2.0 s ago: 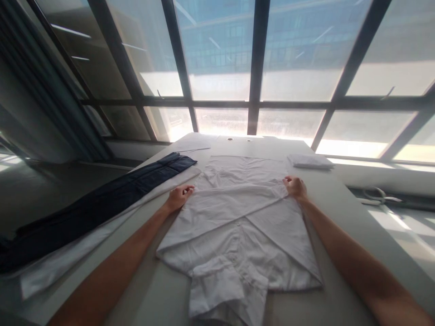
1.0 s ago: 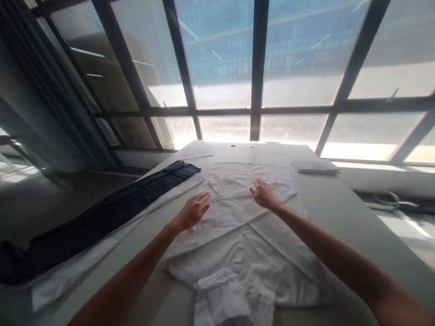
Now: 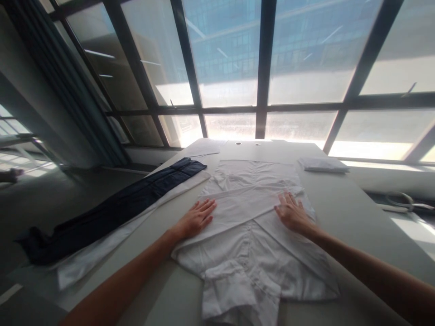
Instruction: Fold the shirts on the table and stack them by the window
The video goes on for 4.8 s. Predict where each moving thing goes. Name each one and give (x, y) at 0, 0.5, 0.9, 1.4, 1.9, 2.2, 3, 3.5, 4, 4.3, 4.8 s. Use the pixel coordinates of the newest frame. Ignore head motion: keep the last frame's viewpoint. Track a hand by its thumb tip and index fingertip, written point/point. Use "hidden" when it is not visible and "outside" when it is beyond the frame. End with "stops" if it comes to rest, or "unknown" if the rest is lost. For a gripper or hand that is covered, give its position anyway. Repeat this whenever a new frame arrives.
white long-sleeved shirt: (251, 218) (255, 205) (256, 201) stops
left hand: (212, 216)/(217, 205) (220, 209)/(225, 199) (239, 202)/(240, 193) (216, 198)/(218, 189) (209, 239)/(220, 220) (202, 249)/(216, 223) (202, 235)/(217, 227) (202, 238)/(215, 234) (236, 211)/(241, 201) (235, 220)/(242, 209) (222, 243)/(233, 222)
right hand: (277, 206)/(279, 194) (282, 198)/(281, 188) (275, 192)/(275, 183) (274, 191)/(274, 184) (274, 191)/(274, 184) (274, 191)/(274, 184) (291, 188)/(286, 180) (289, 196)/(286, 188) stops

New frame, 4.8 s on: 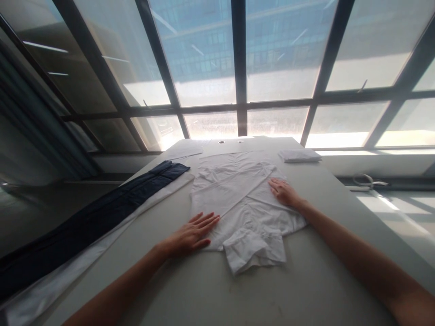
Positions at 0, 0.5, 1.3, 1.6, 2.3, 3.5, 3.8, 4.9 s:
left hand: (210, 244)/(220, 221) (212, 246)/(222, 217) (222, 233)/(224, 213) (239, 238)/(248, 223) (231, 286)/(249, 243) (234, 229)/(227, 239) (229, 225)/(224, 211) (243, 238)/(237, 215)
right hand: (272, 189)/(268, 182) (272, 189)/(268, 182) (272, 189)/(268, 183) (272, 189)/(268, 184) (272, 192)/(267, 186) (268, 218)/(275, 229) (269, 219)/(265, 207) (259, 230)/(255, 210)

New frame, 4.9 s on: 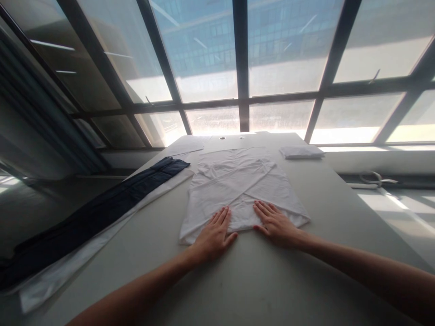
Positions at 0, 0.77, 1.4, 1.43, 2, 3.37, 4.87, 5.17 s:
left hand: (238, 235)/(233, 212) (214, 216)/(215, 216) (221, 218)/(227, 208) (222, 220)/(227, 208) (222, 224)/(227, 210) (220, 233)/(226, 232) (227, 234)/(233, 218) (231, 222)/(235, 205)
right hand: (254, 227)/(252, 207) (229, 232)/(224, 220) (223, 227)/(218, 216) (225, 226)/(221, 214) (262, 224)/(257, 207) (271, 224)/(271, 230) (280, 197)/(276, 195) (293, 190)/(291, 191)

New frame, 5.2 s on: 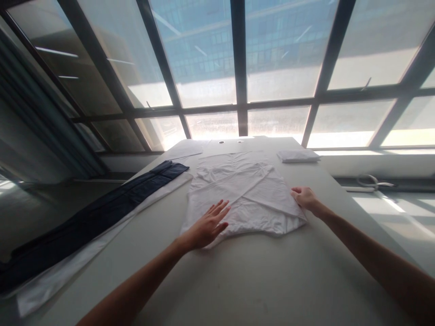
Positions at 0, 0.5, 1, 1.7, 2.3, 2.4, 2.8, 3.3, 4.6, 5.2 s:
white long-sleeved shirt: (241, 196) (239, 194) (236, 194) (223, 195) (226, 196) (226, 196) (239, 201) (261, 206) (265, 215) (264, 216)
left hand: (229, 224)/(233, 207) (250, 193)/(251, 185) (247, 187)/(249, 183) (235, 178)/(235, 173) (237, 188)/(236, 179) (237, 192)/(235, 180) (245, 211)/(251, 198) (259, 221)/(264, 209) (206, 187)/(204, 182) (263, 188)/(263, 180)
right hand: (290, 193)/(288, 194) (285, 195)/(283, 196) (280, 190)/(272, 187) (239, 208)/(235, 202) (237, 229)/(234, 209) (242, 230)/(235, 211) (286, 225)/(270, 213) (305, 193)/(299, 193) (266, 188)/(266, 180) (263, 189)/(262, 180)

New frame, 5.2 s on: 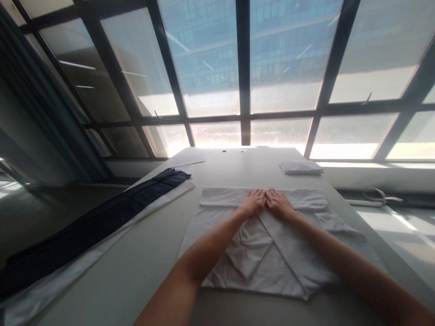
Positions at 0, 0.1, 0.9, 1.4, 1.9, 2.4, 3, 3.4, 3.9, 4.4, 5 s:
left hand: (265, 199)/(265, 191) (262, 199)/(261, 191) (222, 191)/(222, 185) (221, 190)/(222, 185) (212, 188)/(211, 183) (248, 194)/(245, 188) (222, 192)/(220, 187) (217, 191)/(216, 186) (241, 201)/(243, 193) (242, 200)/(243, 193) (240, 198)/(239, 190)
right hand: (266, 200)/(265, 191) (267, 200)/(265, 191) (243, 195)/(245, 186) (289, 191)/(291, 184) (295, 191)/(297, 185) stops

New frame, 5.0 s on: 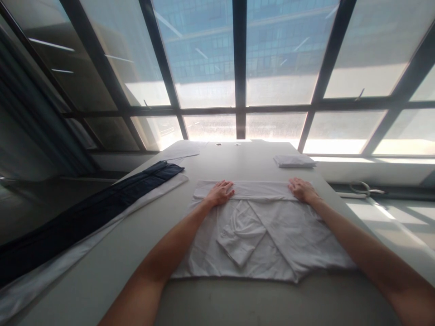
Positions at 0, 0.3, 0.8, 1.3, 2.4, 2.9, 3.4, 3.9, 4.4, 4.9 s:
white long-sleeved shirt: (258, 223) (258, 223) (258, 223) (258, 223) (258, 223) (258, 223) (260, 229) (258, 214) (256, 205) (258, 204)
left hand: (234, 191)/(234, 184) (234, 190)/(233, 184) (235, 192)/(236, 184) (235, 193)/(235, 183) (212, 194)/(213, 186) (189, 259)/(200, 230) (173, 277)/(190, 265) (183, 218)/(176, 229) (200, 199)/(195, 207) (196, 195)/(194, 201)
right hand: (289, 185)/(290, 181) (289, 185)/(290, 181) (292, 185)/(292, 178) (248, 189)/(250, 180) (310, 189)/(306, 183) (336, 243)/(323, 227) (361, 272)/(345, 253) (348, 222)/(347, 221) (317, 203)/(318, 203) (320, 197)/(320, 196)

